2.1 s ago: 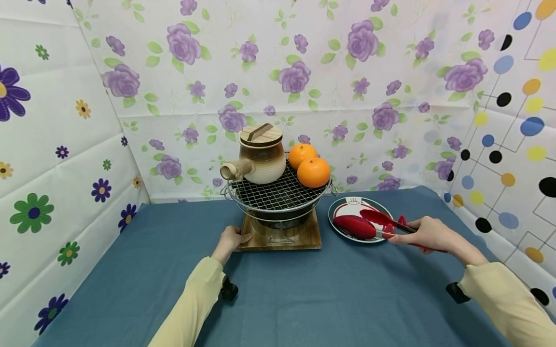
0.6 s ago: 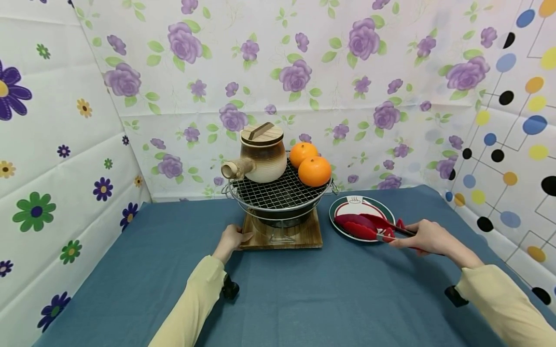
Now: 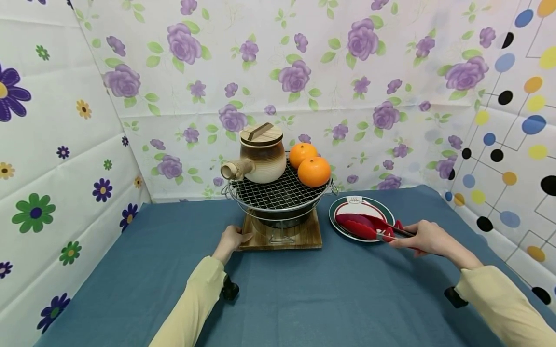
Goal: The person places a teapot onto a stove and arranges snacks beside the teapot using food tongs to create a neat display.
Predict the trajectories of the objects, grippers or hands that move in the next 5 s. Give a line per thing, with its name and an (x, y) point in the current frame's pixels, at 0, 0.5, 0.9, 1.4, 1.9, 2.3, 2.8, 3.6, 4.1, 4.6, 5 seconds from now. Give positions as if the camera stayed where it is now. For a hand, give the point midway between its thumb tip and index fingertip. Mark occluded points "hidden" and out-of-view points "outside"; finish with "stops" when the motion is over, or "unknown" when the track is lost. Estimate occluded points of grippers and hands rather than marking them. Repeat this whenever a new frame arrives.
red and steel food tongs: (388, 232) (390, 229) (393, 221) (396, 214) (400, 203) (404, 192) (406, 178) (401, 170) (391, 168) (380, 169) (367, 172)
purple sweet potato: (353, 221) (355, 216) (359, 209) (361, 201) (364, 190) (366, 177) (365, 162) (353, 156) (342, 154) (329, 155) (314, 159)
right hand: (389, 234) (392, 230) (396, 224) (399, 217) (404, 206) (408, 197) (412, 182) (405, 174) (396, 171) (385, 172) (371, 174)

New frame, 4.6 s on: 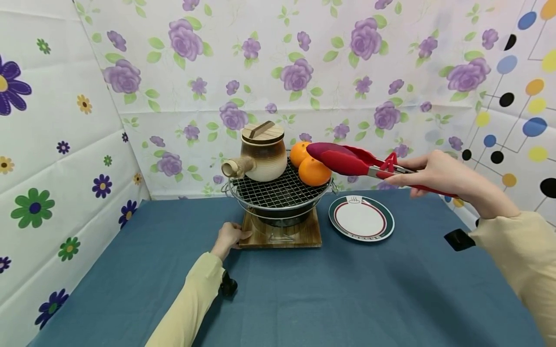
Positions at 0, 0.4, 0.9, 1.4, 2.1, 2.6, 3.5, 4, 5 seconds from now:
red and steel food tongs: (381, 169) (368, 171) (348, 178) (334, 185) (324, 190) (319, 190) (317, 189) (319, 183) (362, 163)
purple sweet potato: (331, 154) (316, 158) (298, 168) (285, 177) (279, 185) (276, 185) stops
right hand: (386, 172) (372, 174) (350, 181) (335, 188) (325, 196) (326, 200) (322, 200) (322, 186) (359, 172)

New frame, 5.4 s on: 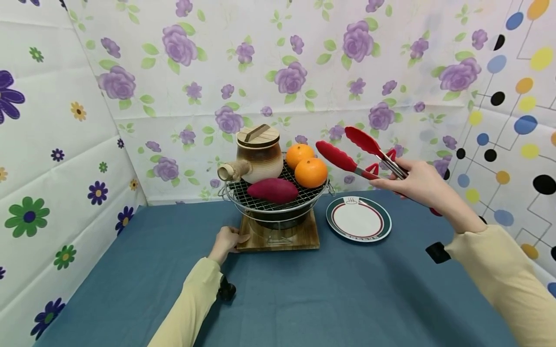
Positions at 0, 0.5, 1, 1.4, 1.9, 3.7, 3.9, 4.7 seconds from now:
red and steel food tongs: (375, 167) (401, 177) (412, 187) (419, 193) hidden (421, 220) (421, 221) (423, 225)
right hand: (375, 180) (398, 191) (409, 198) (414, 203) unknown

